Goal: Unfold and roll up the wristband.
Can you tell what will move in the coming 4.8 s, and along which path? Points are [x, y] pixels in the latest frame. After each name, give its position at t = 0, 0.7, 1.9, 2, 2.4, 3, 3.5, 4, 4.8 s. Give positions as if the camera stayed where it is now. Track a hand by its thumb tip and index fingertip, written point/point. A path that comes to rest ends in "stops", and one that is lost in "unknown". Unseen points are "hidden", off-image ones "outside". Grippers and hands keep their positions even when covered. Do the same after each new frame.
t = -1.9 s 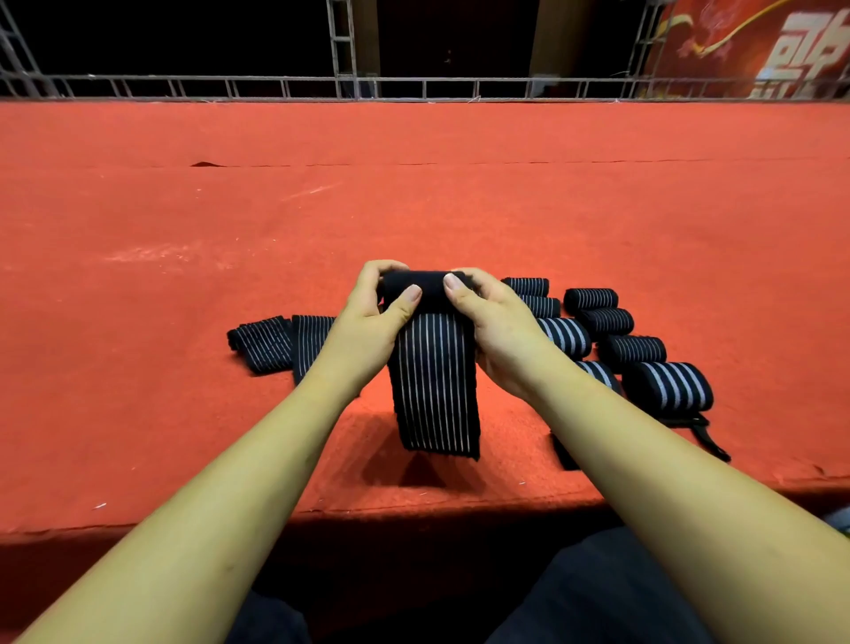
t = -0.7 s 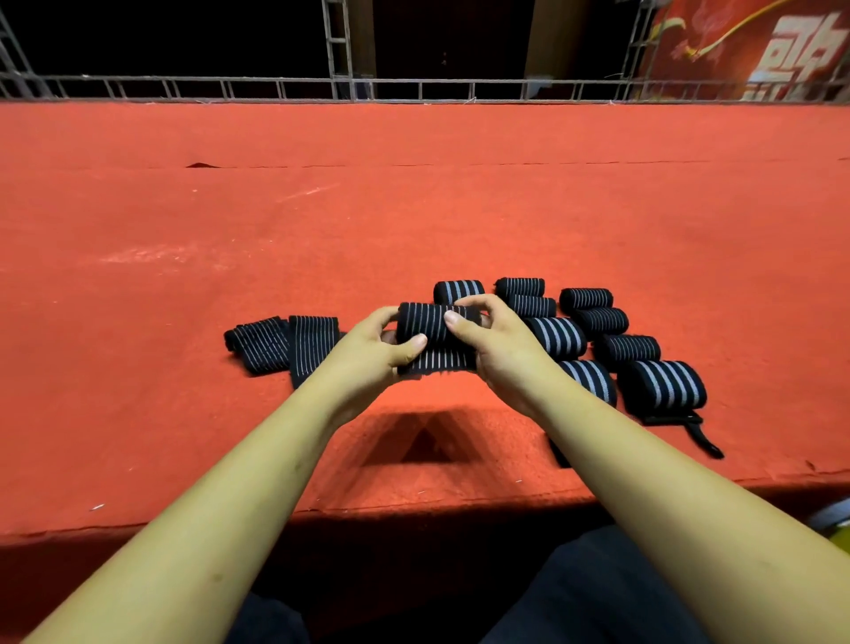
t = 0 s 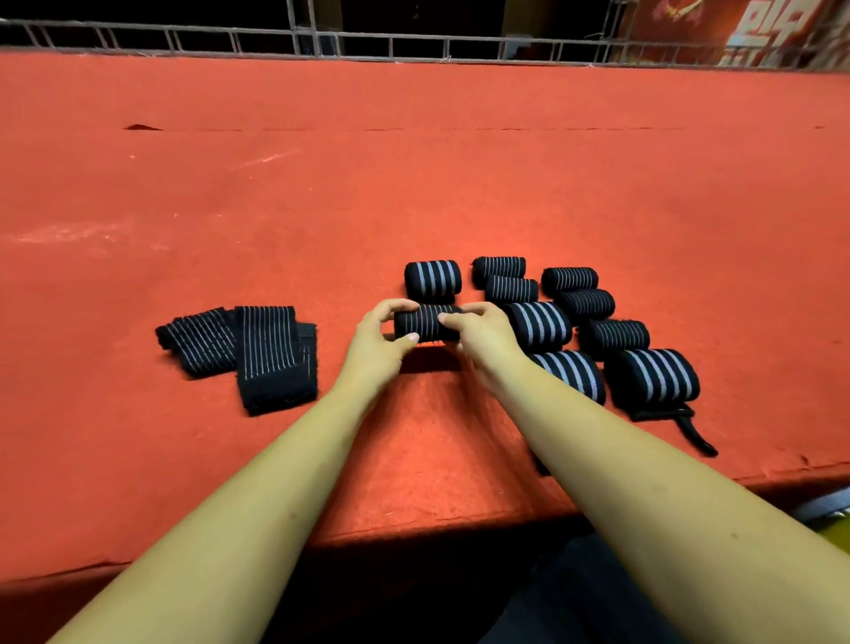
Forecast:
black thin-striped wristband: [274, 356] [274, 356] [302, 429] [307, 445] [318, 444] [317, 386] [314, 356] [357, 404] [368, 438]
left hand: [412, 342]/[421, 307] [365, 333]/[375, 324] [289, 396]/[275, 425] [289, 399]/[294, 411] [284, 401]/[296, 387] [258, 392]/[258, 382] [358, 373]/[350, 362] [366, 453]/[356, 421] [305, 394]/[297, 378]
right hand: [437, 318]/[448, 312] [447, 317]/[453, 291] [355, 455]/[345, 420] [359, 463]/[353, 435] [343, 421]/[363, 403] [411, 308]/[424, 311] [375, 237]/[393, 237] [398, 262]/[410, 268] [363, 318]/[371, 298]

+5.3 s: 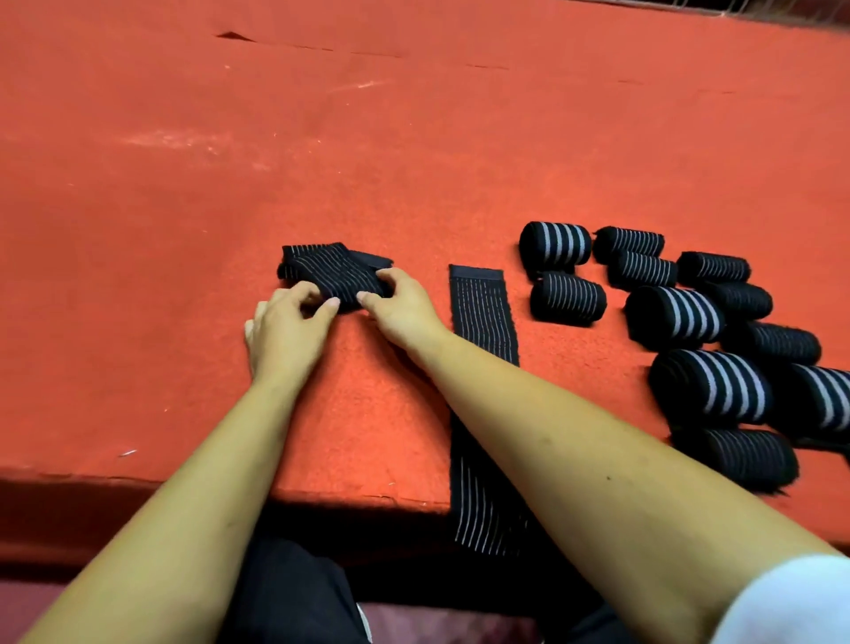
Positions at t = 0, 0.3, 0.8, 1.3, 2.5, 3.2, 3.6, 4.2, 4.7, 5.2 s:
black thin-striped wristband: [486, 339] [486, 339] [486, 339] [486, 339] [486, 339] [486, 339] [486, 339] [478, 299] [472, 272] [463, 272]
black thin-striped wristband with velcro patch: [332, 275] [337, 292] [371, 333] [404, 320] [494, 343] [507, 394] [532, 406] [496, 406] [486, 393] [490, 382]
left hand: [338, 298]/[330, 300] [336, 287]/[334, 301] [339, 322]/[346, 300] [339, 317]/[345, 302] [442, 345]/[460, 329] [467, 428]/[484, 407] [495, 489]/[493, 486] [439, 299]/[443, 301] [450, 274]/[450, 264] [456, 262]/[473, 254]
right hand: [358, 296]/[372, 279] [371, 303]/[386, 301] [412, 324]/[414, 321] [489, 276]/[483, 287] [544, 185]/[534, 189] [555, 207]/[545, 207] [530, 251]/[521, 258] [492, 268]/[489, 288] [491, 275]/[497, 281] [483, 272]/[485, 273]

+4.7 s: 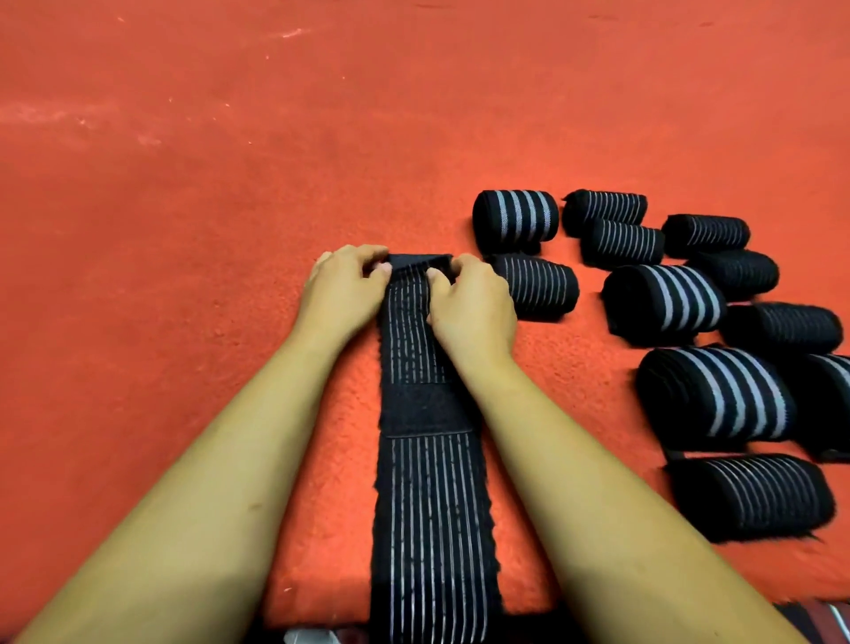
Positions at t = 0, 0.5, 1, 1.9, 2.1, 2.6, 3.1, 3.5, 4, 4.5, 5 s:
black thin-striped wristband: [417, 259] [403, 268] [396, 229] hidden hidden hidden hidden hidden hidden hidden hidden
black thin-striped wristband with velcro patch: [428, 432] [429, 421] [428, 409] [428, 405] [425, 406] [425, 403] [426, 399] [424, 389] [422, 376] stops
left hand: [385, 265]/[387, 252] [387, 252]/[409, 239] [362, 234]/[371, 239] [392, 234]/[397, 230] [391, 230]/[400, 226] [400, 220]/[401, 214] [400, 230]/[404, 215] [402, 229]/[417, 225] [397, 248]/[400, 217] [400, 233]/[415, 221] [390, 217]/[411, 242]
right hand: [435, 264]/[446, 269] [424, 262]/[429, 261] [417, 242]/[419, 259] [428, 224]/[443, 229] [415, 233]/[412, 230] [424, 236]/[413, 218] [427, 239]/[423, 212] [425, 254]/[424, 233] [428, 241]/[422, 229] [421, 225]/[413, 224] [428, 258]/[422, 233]

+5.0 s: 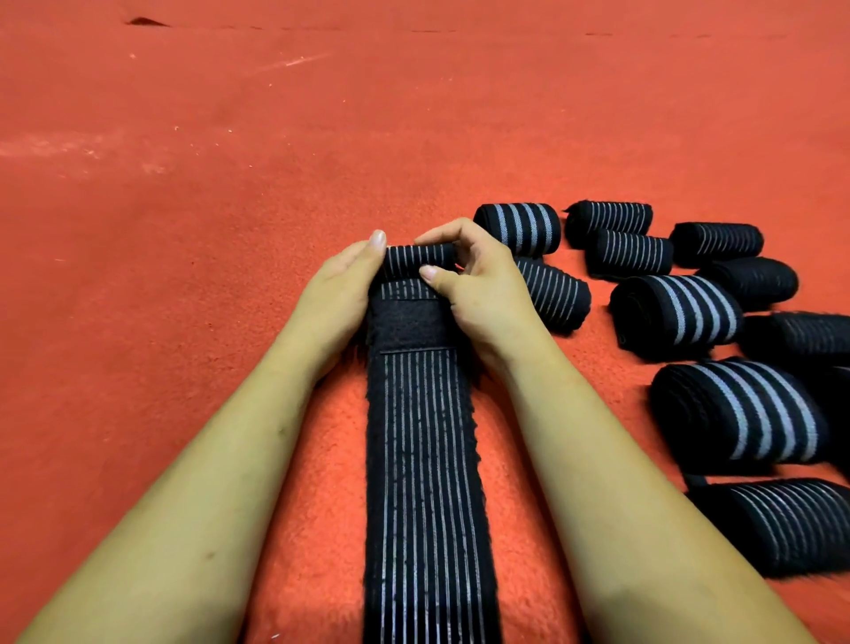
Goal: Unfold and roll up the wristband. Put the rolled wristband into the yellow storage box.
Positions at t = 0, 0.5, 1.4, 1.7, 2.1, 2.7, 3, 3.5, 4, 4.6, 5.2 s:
black thin-striped wristband: [554, 295] [554, 295] [554, 295] [554, 295] [554, 295] [554, 295] [554, 295] [554, 295] [554, 295] [548, 316] hidden
black thin-striped wristband with velcro patch: [420, 392] [418, 390] [403, 363] [401, 346] [392, 320] [402, 286] [404, 269] [386, 251] [399, 263] [430, 305] hidden
left hand: [384, 234]/[406, 259] [403, 244]/[413, 236] [394, 236]/[400, 259] [399, 268]/[406, 240] [391, 240]/[400, 251] [396, 247]/[405, 246] [401, 276]/[398, 233] [375, 240]/[383, 223] [385, 249]/[401, 240] [438, 282]/[440, 268] outside
right hand: [425, 275]/[417, 250] [425, 259]/[422, 244] [414, 280]/[412, 256] [412, 235]/[404, 259] [409, 284]/[419, 255] [415, 277]/[420, 247] [418, 231]/[417, 250] [402, 260]/[408, 253] [507, 235]/[505, 233] [517, 298]/[542, 302] unknown

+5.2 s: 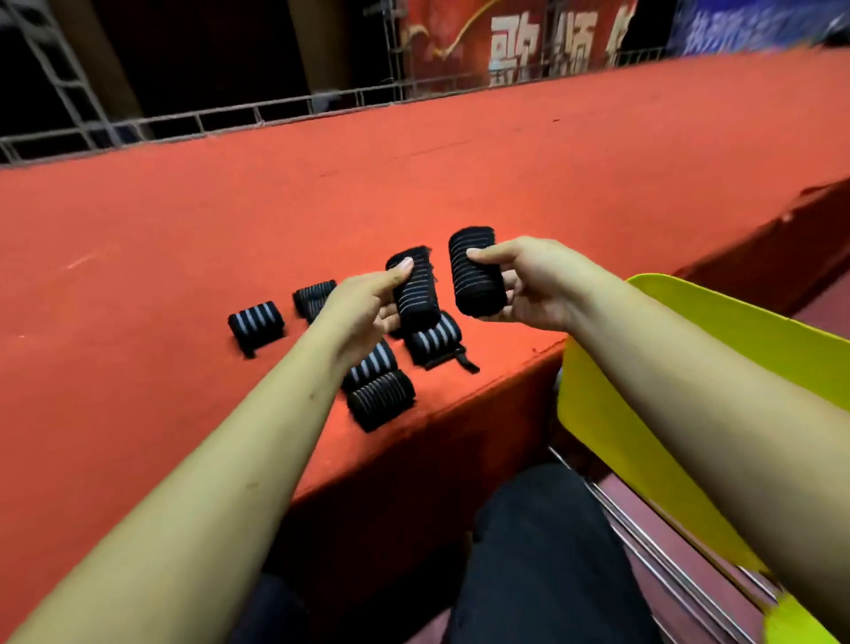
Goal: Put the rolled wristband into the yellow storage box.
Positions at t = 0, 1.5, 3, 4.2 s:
black thin-striped wristband: [477, 271] [656, 389] [665, 384] [665, 384]
black thin-striped wristband with velcro patch: [414, 288] [632, 369] stops
wide-striped rolled wristband with loop: [433, 339] hidden [433, 304] [404, 358]
wide-striped rolled wristband: [372, 364] [372, 364] [372, 364] [350, 321]
left hand: [412, 269]/[420, 278] [624, 353]/[618, 350] [429, 301]/[422, 296] [356, 309]/[348, 328]
right hand: [467, 261]/[468, 266] [666, 389]/[672, 394] [436, 288]/[454, 307] [411, 346]/[402, 351]

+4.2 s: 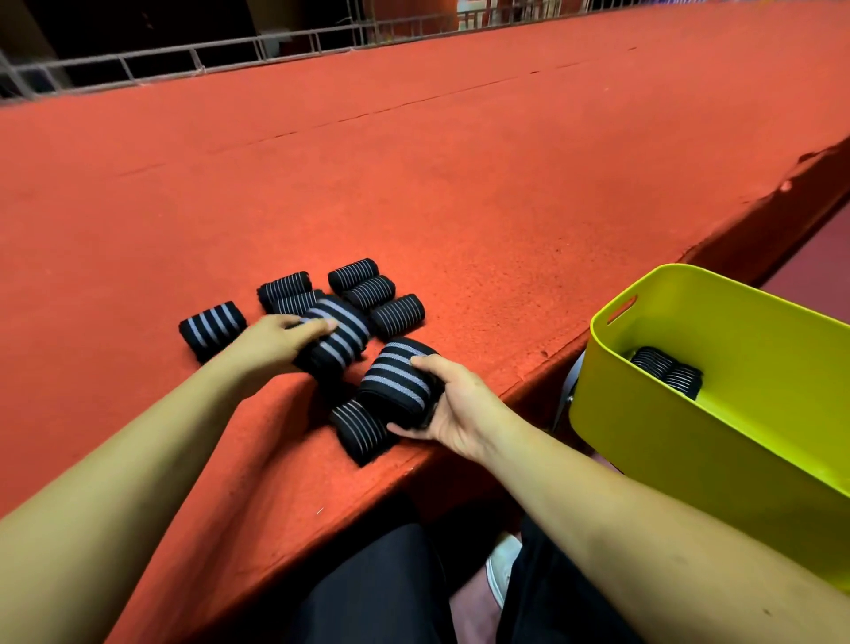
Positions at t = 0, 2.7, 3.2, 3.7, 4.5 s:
wide-striped rolled wristband with loop: [401, 381] hidden [686, 439] [709, 426] [709, 426]
wide-striped rolled wristband: [332, 336] [637, 406] [636, 404] [651, 396] [651, 396]
thin-striped rolled wristband: [363, 429] [363, 429] [363, 429] [363, 429] [374, 378]
left hand: [339, 322]/[330, 341] [627, 392]/[618, 370] [627, 397]/[637, 383] [500, 256]/[503, 261] [371, 372]/[363, 381]

